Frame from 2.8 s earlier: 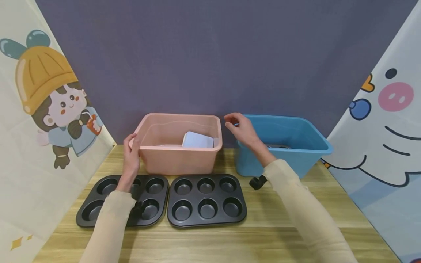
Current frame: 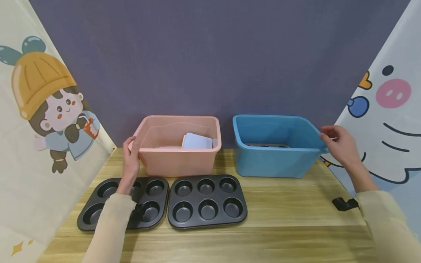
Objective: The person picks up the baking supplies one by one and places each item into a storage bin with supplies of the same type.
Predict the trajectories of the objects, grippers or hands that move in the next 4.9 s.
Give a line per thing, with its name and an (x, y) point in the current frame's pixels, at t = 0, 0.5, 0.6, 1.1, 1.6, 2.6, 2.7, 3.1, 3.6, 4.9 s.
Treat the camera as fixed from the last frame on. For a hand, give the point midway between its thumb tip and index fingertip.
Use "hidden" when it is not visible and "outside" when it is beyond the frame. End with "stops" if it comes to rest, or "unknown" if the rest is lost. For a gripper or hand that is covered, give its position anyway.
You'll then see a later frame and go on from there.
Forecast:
left hand: (135, 140) (134, 140) (134, 140) (134, 140) (132, 138) (133, 154) (135, 156) (150, 164) (167, 173) (183, 190)
right hand: (326, 131) (330, 139) (329, 140) (328, 144) stops

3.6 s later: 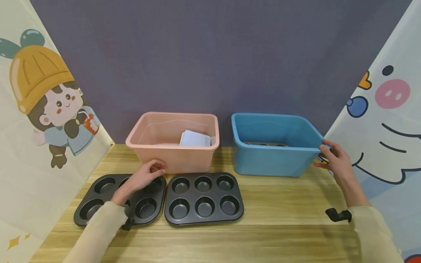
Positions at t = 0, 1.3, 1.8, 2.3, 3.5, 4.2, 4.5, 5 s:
black six-cup muffin pan: (204, 197) (205, 198) (212, 201) (222, 197) (231, 195) (238, 185) (246, 173) (253, 151)
left hand: (165, 170) (181, 187) (187, 183) (196, 183) (209, 169) (222, 161) (223, 149) (222, 126)

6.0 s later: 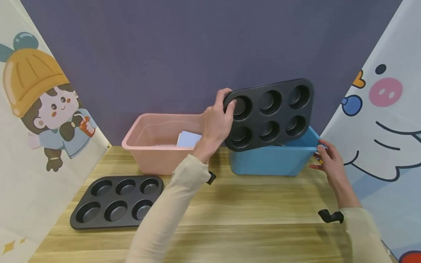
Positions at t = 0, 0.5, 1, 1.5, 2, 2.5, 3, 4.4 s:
black six-cup muffin pan: (269, 116) (279, 115) (281, 117) (274, 131) (275, 142) (273, 142) (271, 141) (264, 144)
left hand: (235, 95) (249, 89) (254, 94) (250, 113) (256, 128) (253, 129) (253, 132) (224, 133)

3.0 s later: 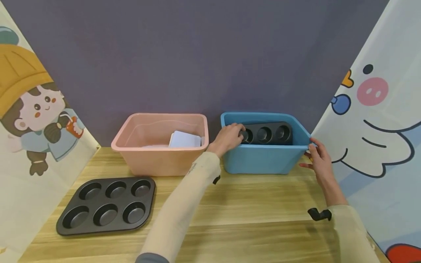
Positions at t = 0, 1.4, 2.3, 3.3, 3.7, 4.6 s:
left hand: (246, 131) (218, 133) (197, 154) (148, 174) (126, 178) (92, 186)

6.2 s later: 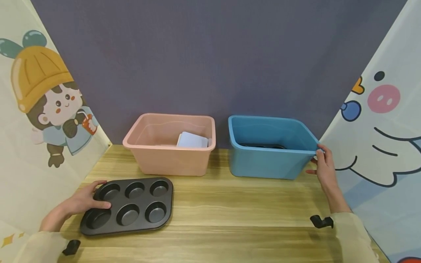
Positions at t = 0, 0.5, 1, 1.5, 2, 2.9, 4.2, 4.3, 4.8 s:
black six-cup muffin pan: (130, 205) (142, 204) (153, 201) (163, 195) (167, 195) (179, 190) (212, 175) (215, 173) (230, 163)
left hand: (107, 194) (120, 192) (130, 185) (139, 178) (141, 169) (150, 166) (182, 150) (184, 147) (198, 139)

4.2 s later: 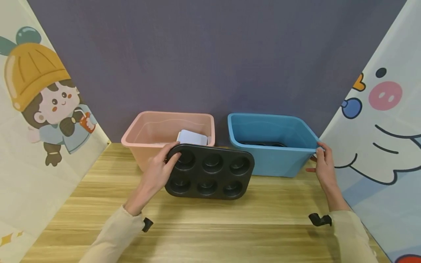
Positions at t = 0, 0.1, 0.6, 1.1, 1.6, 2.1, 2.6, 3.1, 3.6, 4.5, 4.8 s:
black six-cup muffin pan: (210, 174) (213, 172) (227, 162) (242, 154) (255, 137) (268, 121) (275, 113) (282, 124) (281, 137) (275, 143) (273, 142)
left hand: (180, 149) (181, 145) (196, 138) (210, 129) (220, 113) (232, 103) (240, 98) (252, 105) (257, 118) (254, 127) (255, 130)

